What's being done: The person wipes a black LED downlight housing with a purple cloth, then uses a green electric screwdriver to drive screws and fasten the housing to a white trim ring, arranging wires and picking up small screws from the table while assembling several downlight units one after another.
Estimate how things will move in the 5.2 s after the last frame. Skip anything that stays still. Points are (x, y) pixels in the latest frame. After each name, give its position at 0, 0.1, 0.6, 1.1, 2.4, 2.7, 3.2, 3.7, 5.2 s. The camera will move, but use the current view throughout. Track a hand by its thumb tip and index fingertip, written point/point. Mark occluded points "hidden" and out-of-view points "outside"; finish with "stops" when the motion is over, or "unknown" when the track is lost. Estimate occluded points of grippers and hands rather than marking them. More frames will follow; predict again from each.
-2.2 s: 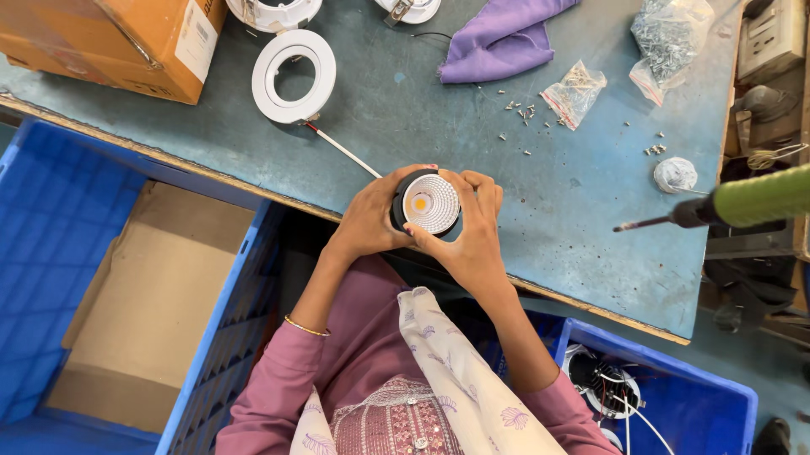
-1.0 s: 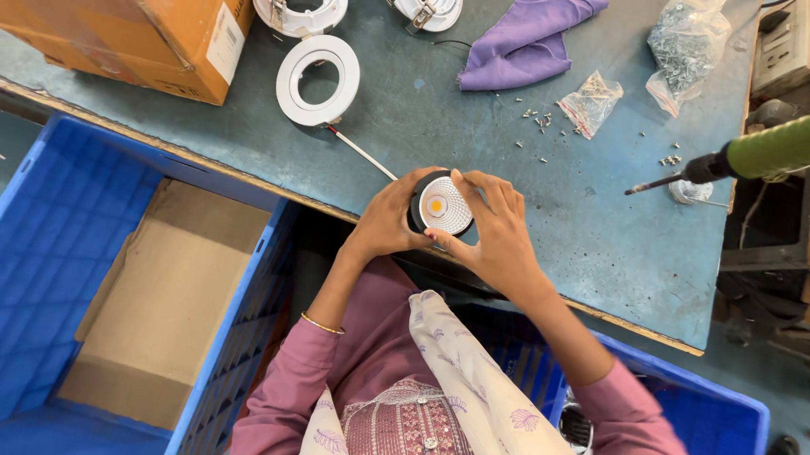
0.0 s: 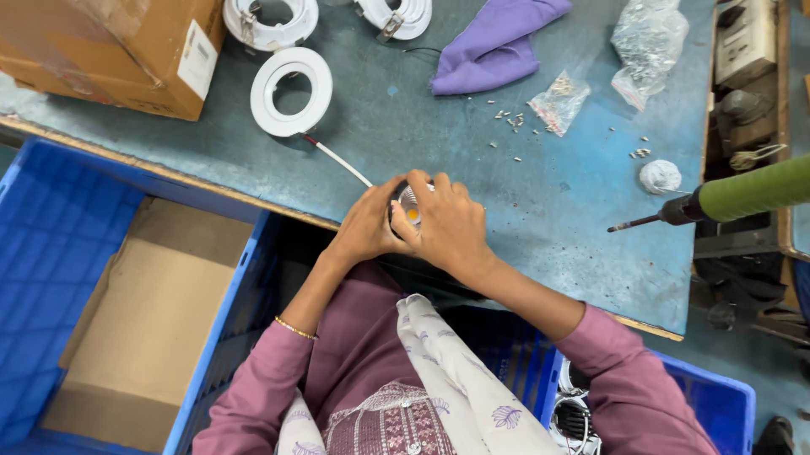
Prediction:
black LED downlight housing: (413, 207) (423, 189) (408, 197) (405, 213) (458, 228) (514, 229) (577, 274) (541, 254) (437, 224)
white trim ring with spring clips: (291, 91) (291, 91) (291, 91) (291, 91) (302, 77) (364, 134) (464, 217) (464, 228) (433, 227)
left hand: (417, 241)/(404, 174) (430, 219)/(413, 158) outside unknown
right hand: (396, 209)/(417, 184) (410, 199)/(427, 161) (403, 223)/(416, 173) (392, 241)/(403, 195) (460, 281)/(492, 209) (538, 286)/(544, 214) (655, 299)/(619, 255) (601, 278)/(575, 244) (425, 260)/(416, 191)

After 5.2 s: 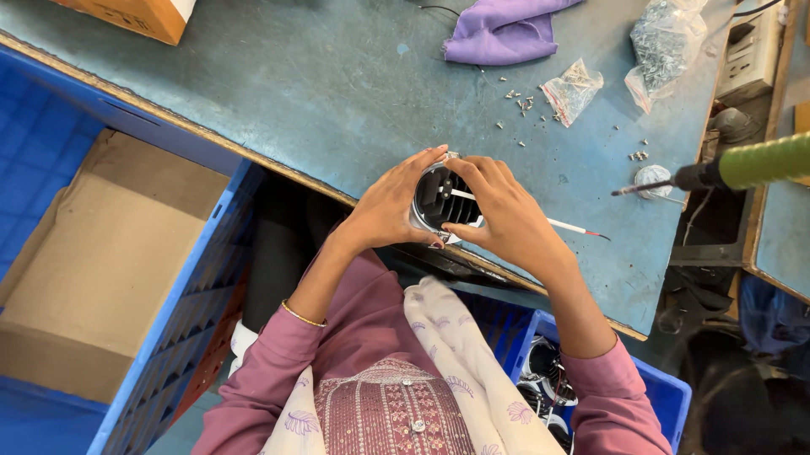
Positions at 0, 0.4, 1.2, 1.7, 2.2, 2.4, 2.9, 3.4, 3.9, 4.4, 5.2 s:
black LED downlight housing: (447, 198) (453, 202) (478, 211) (478, 211) (478, 211) (478, 211) (478, 211) (478, 211) (478, 211) (478, 211) (467, 219)
green electric screwdriver: (763, 162) (763, 162) outside outside outside outside outside outside (806, 253) (801, 259) (783, 302)
small silver screw: hidden hidden hidden hidden hidden (576, 130) (632, 198) (578, 259) (557, 264) (540, 276) (502, 281)
left hand: (440, 244)/(443, 148) (450, 257)/(453, 159) (543, 144)/(554, 128) (572, 135)/(586, 124) (578, 133)/(577, 126) (580, 135)/(581, 127) (622, 201)/(626, 190) (565, 263)/(579, 240) (542, 266)/(567, 235) (531, 278)/(554, 239) (507, 243)/(513, 201)
right hand: (445, 230)/(449, 160) (468, 243)/(484, 163) outside outside outside outside outside outside outside outside outside

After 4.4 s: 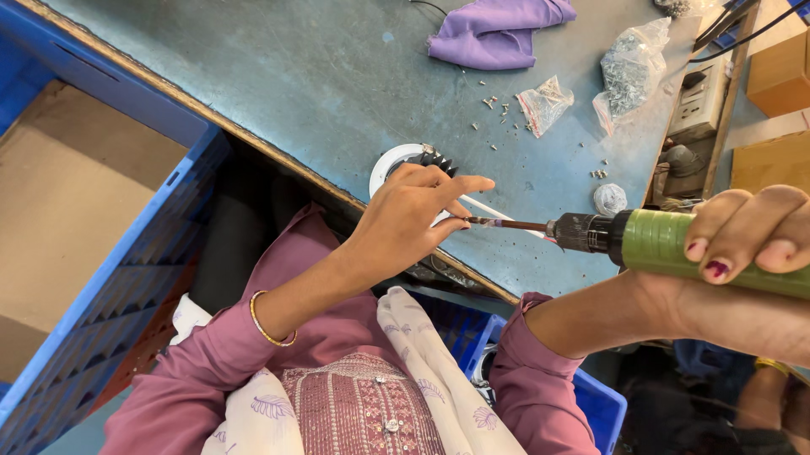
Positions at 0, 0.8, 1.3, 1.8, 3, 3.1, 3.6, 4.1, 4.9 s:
black LED downlight housing: (424, 168) (421, 185) (426, 179) (422, 169) (410, 184) stops
green electric screwdriver: (719, 245) (672, 280) (580, 217) (529, 163) (704, 64) (699, 47) (709, 49) (775, 97) (698, 159)
small silver screw: (472, 220) (436, 226) (394, 189) hidden hidden hidden hidden hidden hidden
small silver screw: hidden hidden hidden hidden hidden hidden (490, 116) (461, 146) (403, 170)
left hand: (465, 224)/(488, 180) (443, 186)/(456, 149) (424, 158)/(440, 162) (407, 129)/(425, 135) (415, 148)/(434, 153) (409, 139)/(429, 139) (380, 104)/(393, 99) (443, 167)/(454, 131) (390, 186)/(390, 172)
right hand: outside/(766, 269) (809, 390)/(716, 240) (630, 276)/(586, 186) (577, 215)/(553, 143) (737, 81)/(706, 26) (707, 58)/(671, 23) (731, 66)/(672, 30) outside outside/(773, 160)

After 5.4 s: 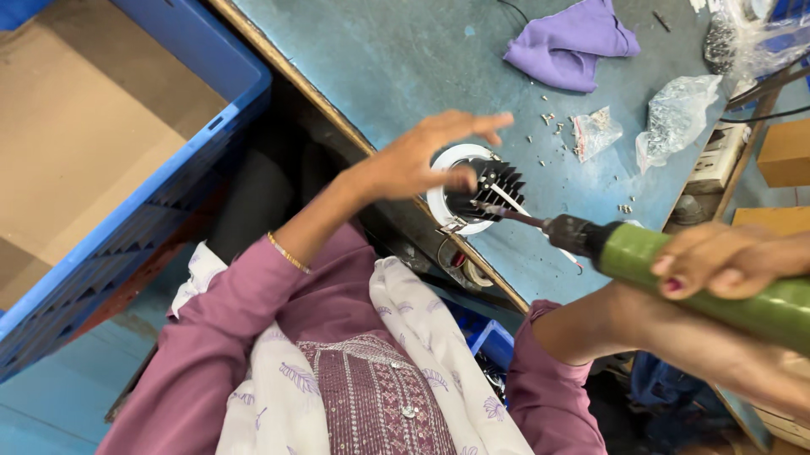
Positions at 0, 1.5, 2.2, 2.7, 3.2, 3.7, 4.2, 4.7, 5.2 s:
black LED downlight housing: (482, 190) (477, 172) (472, 197) (500, 195) (515, 199) (529, 198) (515, 213) (494, 197) (494, 197)
white trim ring with spring clips: (466, 190) (466, 190) (466, 190) (469, 186) (481, 192) (486, 197) (483, 207) (474, 197) (474, 197)
green electric screwdriver: (719, 286) (569, 174) (688, 268) (761, 349) (764, 361) (766, 370) (753, 355) (787, 332) outside
left hand: (476, 194)/(509, 137) (483, 138)/(495, 143) (493, 180)/(506, 168) (514, 233)/(516, 156) (507, 214)/(590, 183) (534, 233)/(589, 166) (530, 227)/(600, 204) (586, 125)/(592, 129) (594, 140)/(593, 141)
right hand: outside/(774, 266) (593, 231)/(563, 139) (809, 358)/(714, 254) outside/(801, 375) unknown

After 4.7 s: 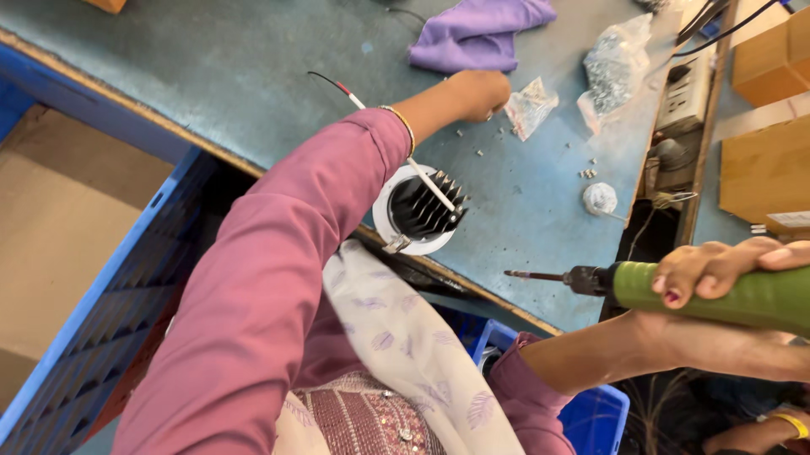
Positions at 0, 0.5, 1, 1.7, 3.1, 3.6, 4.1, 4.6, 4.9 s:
black LED downlight housing: (425, 206) (425, 206) (425, 206) (425, 206) (425, 206) (422, 212) (422, 211) (414, 208) (406, 209)
green electric screwdriver: (721, 294) (752, 255) (714, 288) (664, 324) (644, 309) (560, 298) (529, 293) (517, 303) (608, 264)
small silver screw: hidden hidden (548, 166) (424, 279) (435, 257) (374, 248) hidden hidden hidden
left hand: (489, 111)/(496, 114) (507, 123)/(507, 125) (530, 171)/(537, 163) (423, 291)/(418, 278) (418, 271)/(426, 243) (441, 214)/(439, 212) (445, 193)/(427, 196) (444, 196)/(429, 194) (437, 199)/(423, 199)
right hand: outside/(738, 283) outside/(744, 240) outside/(739, 278) (775, 367)/(725, 359) (780, 378)/(696, 322) (629, 393)/(561, 250) (565, 371)/(544, 245) (516, 355)/(505, 250) (702, 333)/(624, 246)

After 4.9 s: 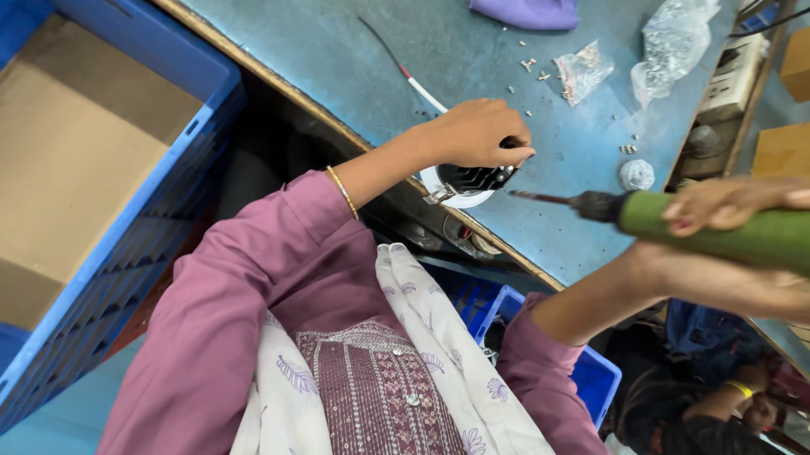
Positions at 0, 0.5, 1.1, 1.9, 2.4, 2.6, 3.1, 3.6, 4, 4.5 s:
black LED downlight housing: (477, 167) (460, 152) stops
green electric screwdriver: (728, 231) (769, 59) outside outside (791, 65) outside outside outside outside outside
small clear zip bag of screws: (583, 72) (583, 72) (583, 72) (583, 72) (583, 72) (567, 67) (597, 68) stops
left hand: (529, 156)/(509, 155) (478, 105)/(486, 97) (434, 95)/(444, 92) (428, 92)/(436, 92) (520, 89)/(530, 69) (530, 77)/(554, 62) (537, 76)/(560, 65) (524, 94)/(529, 94) (541, 89)/(546, 88) (581, 122)/(596, 118)
right hand: outside/(749, 215) (809, 76)/(767, 38) (759, 13)/outside (786, 4)/outside outside/(741, 60) outside/(749, 73) outside/(761, 47) outside/(809, 66) outside outside

